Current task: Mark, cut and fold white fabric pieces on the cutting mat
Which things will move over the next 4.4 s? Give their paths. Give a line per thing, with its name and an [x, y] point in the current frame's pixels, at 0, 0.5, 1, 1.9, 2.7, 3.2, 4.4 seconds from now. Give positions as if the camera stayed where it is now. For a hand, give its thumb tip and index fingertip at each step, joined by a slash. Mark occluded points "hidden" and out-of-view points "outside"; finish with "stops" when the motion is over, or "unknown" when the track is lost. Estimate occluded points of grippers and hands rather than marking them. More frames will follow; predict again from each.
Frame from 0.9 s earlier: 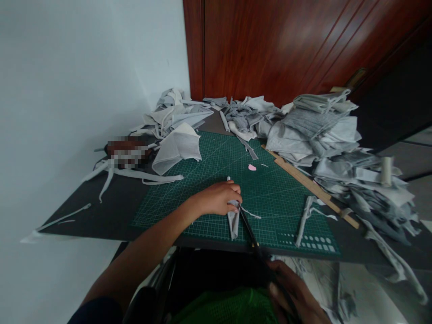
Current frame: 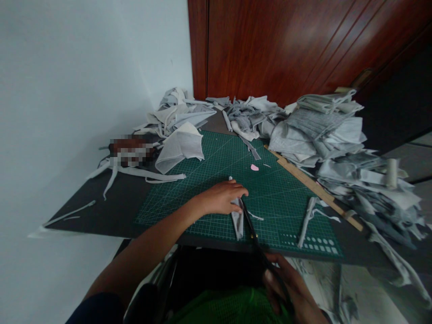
right hand: [266, 267]/[259, 260] [267, 272]/[259, 262] [268, 272]/[259, 265] [271, 274]/[264, 267] [271, 276]/[263, 269] [267, 266]/[264, 264] [267, 267]/[263, 264]

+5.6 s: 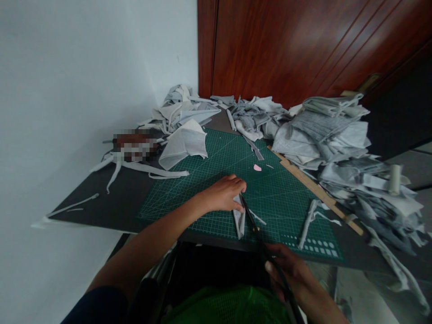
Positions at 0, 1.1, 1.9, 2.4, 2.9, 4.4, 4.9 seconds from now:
black tailor scissors: [261, 244] [260, 243] [260, 241] [259, 240] [258, 241] [268, 240] [268, 236]
right hand: [266, 259]/[261, 255] [266, 258]/[264, 255] [264, 254]/[260, 250] [264, 253]/[259, 248] [260, 254]/[258, 250] [272, 254]/[268, 249] [274, 245]/[269, 242]

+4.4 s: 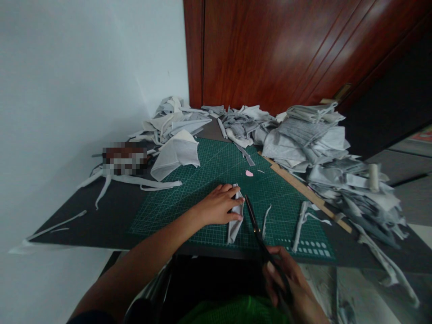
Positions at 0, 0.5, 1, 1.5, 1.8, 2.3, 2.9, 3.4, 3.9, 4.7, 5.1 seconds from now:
black tailor scissors: [262, 246] [262, 242] [265, 236] [290, 215] [285, 186] stops
small folded white fabric piece: [236, 213] [236, 213] [233, 216] [236, 209] [235, 203] [234, 201] [236, 191] [234, 190] [231, 187] [236, 188] [236, 189]
left hand: [240, 220]/[245, 202] [240, 221]/[243, 205] [238, 214]/[236, 208] [238, 204]/[237, 198] [237, 200]/[238, 193] [237, 199]/[237, 192] [238, 193]/[239, 180] [236, 190]/[236, 182] [230, 189]/[231, 188] [236, 194]/[232, 189] [239, 195]/[231, 186]
right hand: [267, 260]/[264, 256] [268, 251]/[265, 248] [273, 242]/[268, 244] [287, 222]/[289, 219] [289, 199]/[285, 192] [264, 228]/[265, 209] [292, 199]/[287, 186] [237, 184]/[229, 179] [231, 195]/[231, 184] [241, 188]/[237, 190] [240, 193]/[233, 185]

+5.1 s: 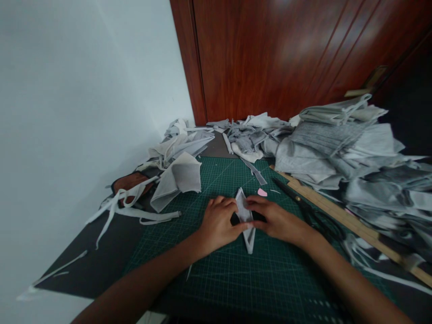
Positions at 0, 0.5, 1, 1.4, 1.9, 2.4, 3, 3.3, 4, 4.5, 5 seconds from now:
small folded white fabric piece: [246, 218] [246, 217] [248, 214] [239, 215] [243, 211] [242, 209] [245, 219] stops
left hand: [250, 226]/[240, 215] [241, 217]/[240, 217] [238, 206]/[234, 194] [243, 206]/[239, 213] [245, 208]/[240, 211] [240, 203]/[235, 212] [250, 215]/[243, 214] [247, 213]/[244, 207] [243, 210]/[234, 210] [252, 220]/[239, 212] [241, 205]/[239, 210]
right hand: [251, 223]/[242, 213] [252, 213]/[250, 219] [253, 200]/[254, 205] [245, 210]/[247, 199] [247, 207]/[245, 212] [244, 209]/[248, 212] [245, 211]/[250, 198] [245, 211]/[255, 204] [247, 208]/[251, 211] [244, 213]/[248, 215] [247, 206]/[250, 212]

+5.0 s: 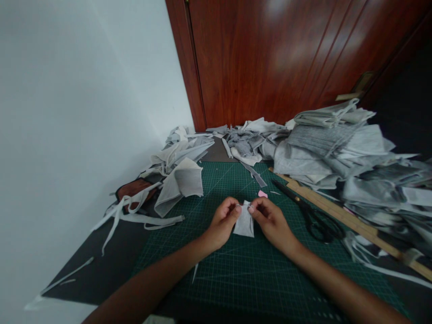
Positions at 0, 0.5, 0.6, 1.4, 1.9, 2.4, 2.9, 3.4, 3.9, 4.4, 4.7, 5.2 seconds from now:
left hand: [242, 206]/[240, 212] [246, 211]/[246, 216] [249, 214]/[247, 218] [240, 204]/[239, 206] [248, 214]/[245, 208] [242, 206]/[239, 208] [240, 205]/[239, 205] [240, 206]/[240, 205] [240, 204]/[238, 210] [242, 207]/[236, 201] [241, 206]/[240, 201] [242, 207]/[242, 208]
right hand: [249, 207]/[252, 213] [251, 207]/[252, 211] [251, 208]/[251, 212] [249, 206]/[250, 199] [250, 205]/[252, 210] [250, 205]/[250, 208] [251, 205]/[253, 201] [251, 205]/[256, 200] [251, 205]/[254, 206] [254, 203]/[259, 205] [254, 204]/[255, 207] [254, 203]/[254, 206]

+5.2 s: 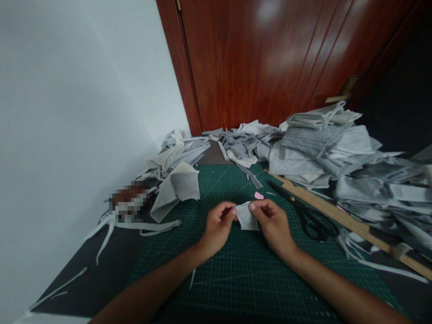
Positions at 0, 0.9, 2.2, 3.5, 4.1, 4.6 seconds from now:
small folded white fabric piece: [246, 217] [245, 222] [237, 215] [238, 211] [247, 225] [247, 222]
left hand: [239, 209]/[239, 210] [250, 222]/[239, 216] [238, 207]/[231, 212] [238, 209]/[225, 213] [247, 217]/[242, 218] [243, 211]/[238, 219]
right hand: [250, 205]/[250, 208] [247, 209]/[249, 213] [245, 209]/[246, 217] [237, 223]/[245, 198] [243, 215]/[245, 208] [248, 210]/[253, 213]

